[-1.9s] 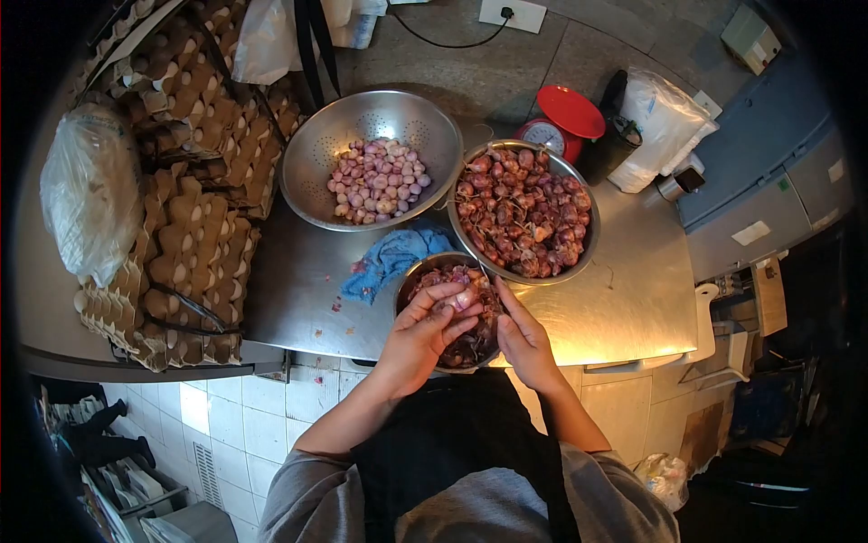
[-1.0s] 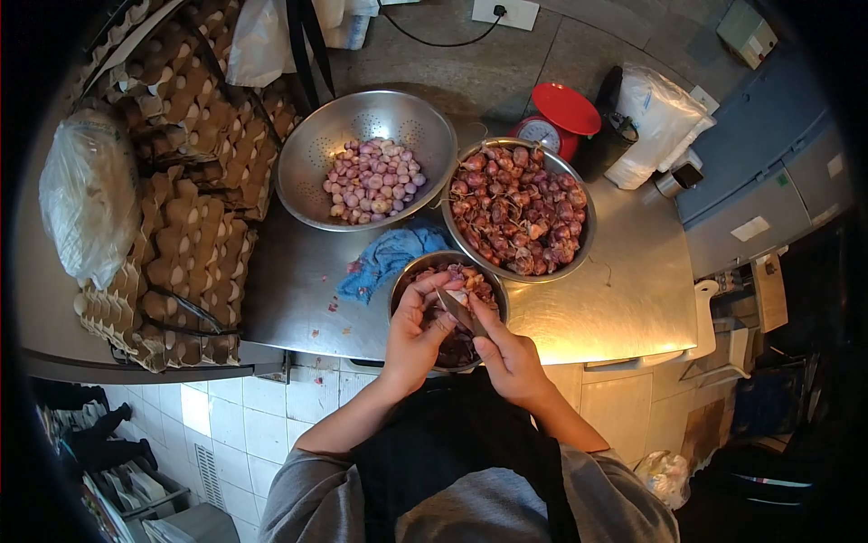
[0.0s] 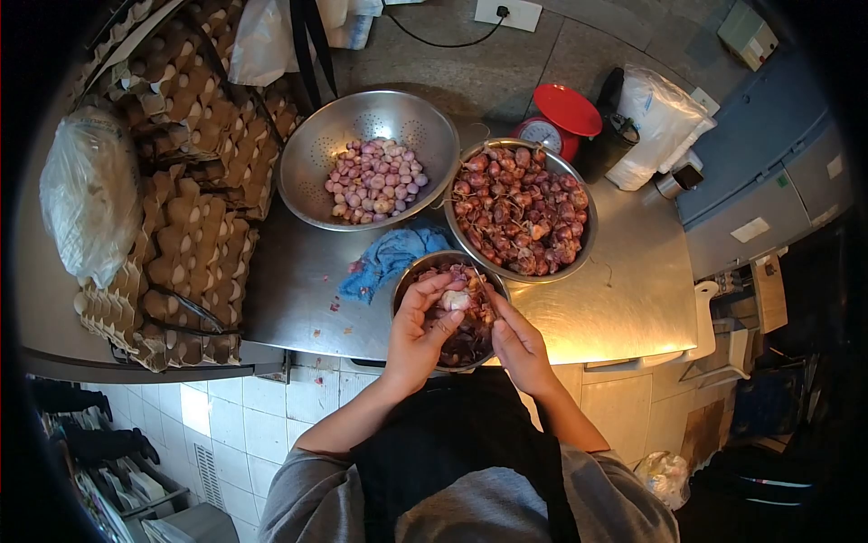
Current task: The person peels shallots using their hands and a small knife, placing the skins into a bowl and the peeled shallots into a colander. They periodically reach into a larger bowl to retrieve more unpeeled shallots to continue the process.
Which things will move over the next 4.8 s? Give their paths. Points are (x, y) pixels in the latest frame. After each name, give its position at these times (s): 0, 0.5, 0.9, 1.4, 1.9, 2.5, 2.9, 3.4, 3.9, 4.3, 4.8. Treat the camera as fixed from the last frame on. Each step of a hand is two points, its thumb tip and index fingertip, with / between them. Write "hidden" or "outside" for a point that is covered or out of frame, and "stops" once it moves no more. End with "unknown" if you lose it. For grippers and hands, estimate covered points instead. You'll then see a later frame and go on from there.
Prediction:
small knife: (484, 291) (483, 292) (487, 289) (463, 312) (496, 288) (475, 300) (484, 296) (466, 309) (487, 290) (482, 291) (469, 306)
shallot: (456, 300) (467, 297) (458, 304) (452, 310) (470, 310) (460, 312) (455, 302) (452, 307) (460, 298) (465, 301) (453, 302)
left hand: (461, 315)/(450, 279) (455, 306)/(459, 289) (455, 308)/(457, 291) (455, 314)/(456, 298) (455, 317)/(463, 292) (460, 320)/(459, 296) (450, 311)/(452, 291) (452, 310)/(454, 290) (453, 307)/(458, 286) (456, 308)/(462, 288) (459, 312)/(440, 277)
right hand: (495, 326)/(486, 301) (492, 323)/(484, 298) (497, 319)/(490, 294) (487, 344)/(484, 308) (502, 324)/(495, 298) (491, 336)/(485, 304) (494, 331)/(489, 300) (483, 336)/(480, 300) (495, 323)/(492, 291) (494, 321)/(488, 291) (487, 333)/(483, 296)

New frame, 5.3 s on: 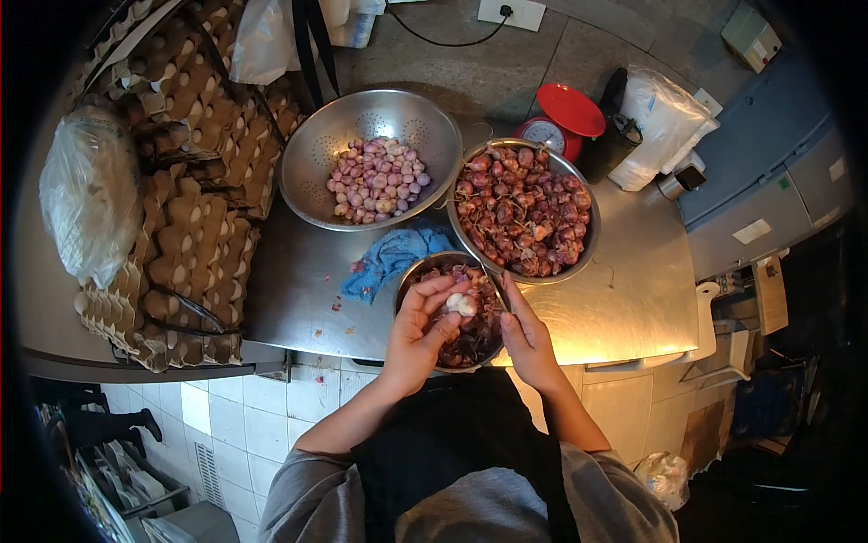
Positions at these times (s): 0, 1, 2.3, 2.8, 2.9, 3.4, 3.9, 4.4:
small knife: (498, 288) (473, 300) (468, 303) (488, 297) (487, 303) (500, 318) (537, 309) (467, 319)
shallot: hidden hidden hidden hidden hidden hidden (509, 228) (454, 309)
left hand: (459, 316)/(451, 283) (467, 326)/(451, 289) (455, 312)/(460, 293) (371, 186)/(360, 164) (377, 159)/(367, 138) (538, 224)/(541, 215) (529, 243)/(523, 225) (449, 305)/(448, 295)
right hand: (504, 315)/(500, 287) (492, 337)/(485, 305) (491, 335)/(483, 301) (497, 328)/(493, 295) (496, 332)/(491, 303) (514, 347)/(500, 324) (544, 337)/(534, 304) (488, 350)/(482, 314)

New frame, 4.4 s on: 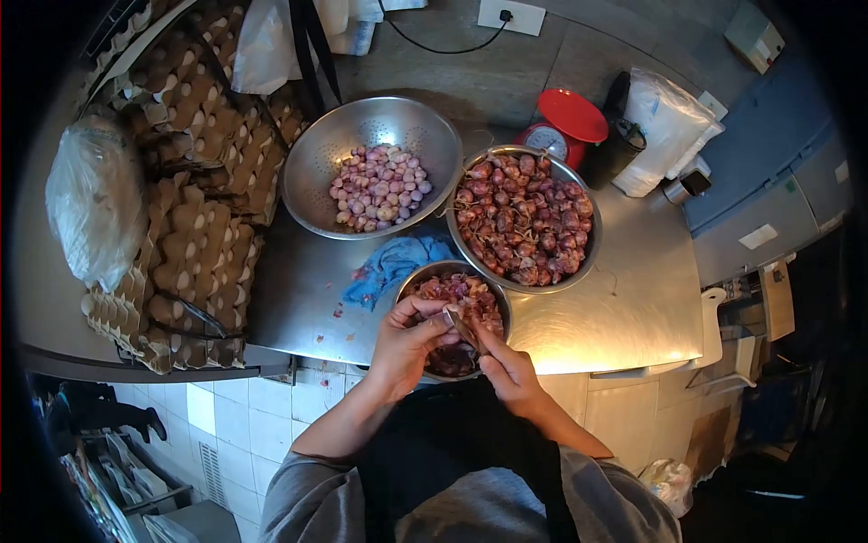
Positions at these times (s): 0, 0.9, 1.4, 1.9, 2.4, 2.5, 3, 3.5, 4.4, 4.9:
small knife: (462, 329) (481, 321) (474, 326) (474, 333) (489, 320) (495, 318) (475, 326) (490, 319) (477, 324) (495, 322)
shallot: (449, 319) (456, 322) (462, 333) (470, 335) (473, 338) (475, 340) (472, 338) (475, 335) (464, 333) (462, 339)
left hand: (444, 316)/(443, 305) (446, 324)/(454, 308) (455, 335)/(462, 315) (471, 349)/(449, 311) (472, 351)/(452, 316) (473, 351)/(454, 317) (474, 353)/(453, 313) (472, 347)/(453, 314) (458, 336)/(459, 321) (459, 344)/(460, 322)
right hand: (483, 360)/(478, 325) (493, 354)/(485, 317) (490, 363)/(483, 323) (488, 360)/(488, 324) (502, 352)/(492, 325) (505, 348)/(496, 321) (493, 363)/(491, 329) (502, 353)/(492, 326) (493, 360)/(483, 328) (501, 349)/(498, 320)

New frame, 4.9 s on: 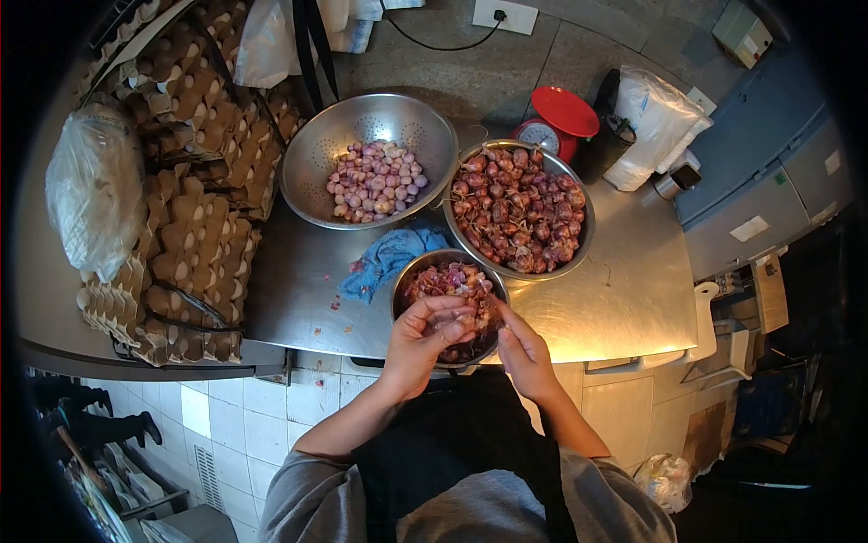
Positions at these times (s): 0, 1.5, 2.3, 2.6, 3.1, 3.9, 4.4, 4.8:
small knife: (494, 305) (465, 313) (466, 315) (466, 309) (487, 300) (466, 300) (467, 300) (478, 304)
left hand: (460, 325)/(460, 304) (464, 323)/(449, 292) (451, 310)/(458, 292) (456, 316)/(455, 296) (457, 316)/(461, 297) (458, 313)/(446, 291) (457, 310)/(446, 290) (464, 314)/(455, 295)
right hand: (501, 332)/(496, 304) (488, 346)/(484, 306) (485, 346)/(485, 303) (483, 344)/(483, 302) (495, 328)/(490, 296) (486, 337)/(484, 296) (486, 334)/(482, 299) (495, 335)/(485, 308)

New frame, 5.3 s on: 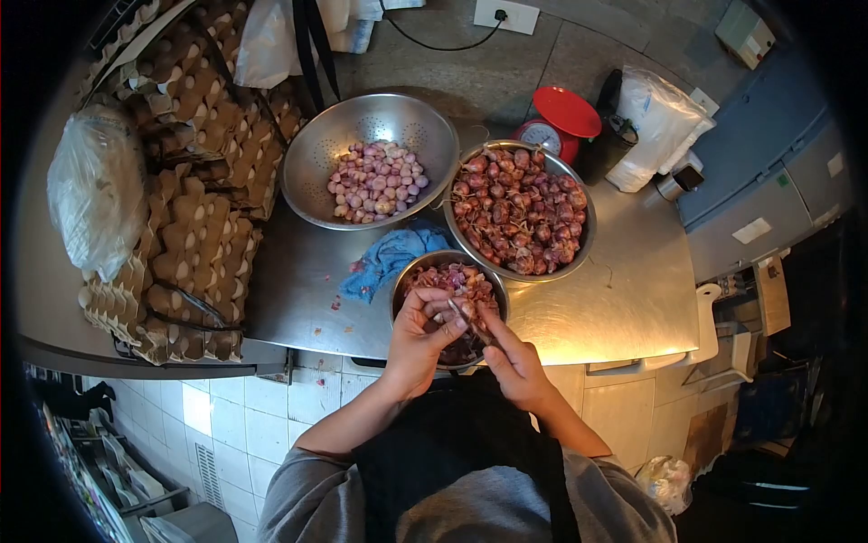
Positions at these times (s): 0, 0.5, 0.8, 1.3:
small knife: (467, 319) (468, 315) (481, 301) (468, 308)

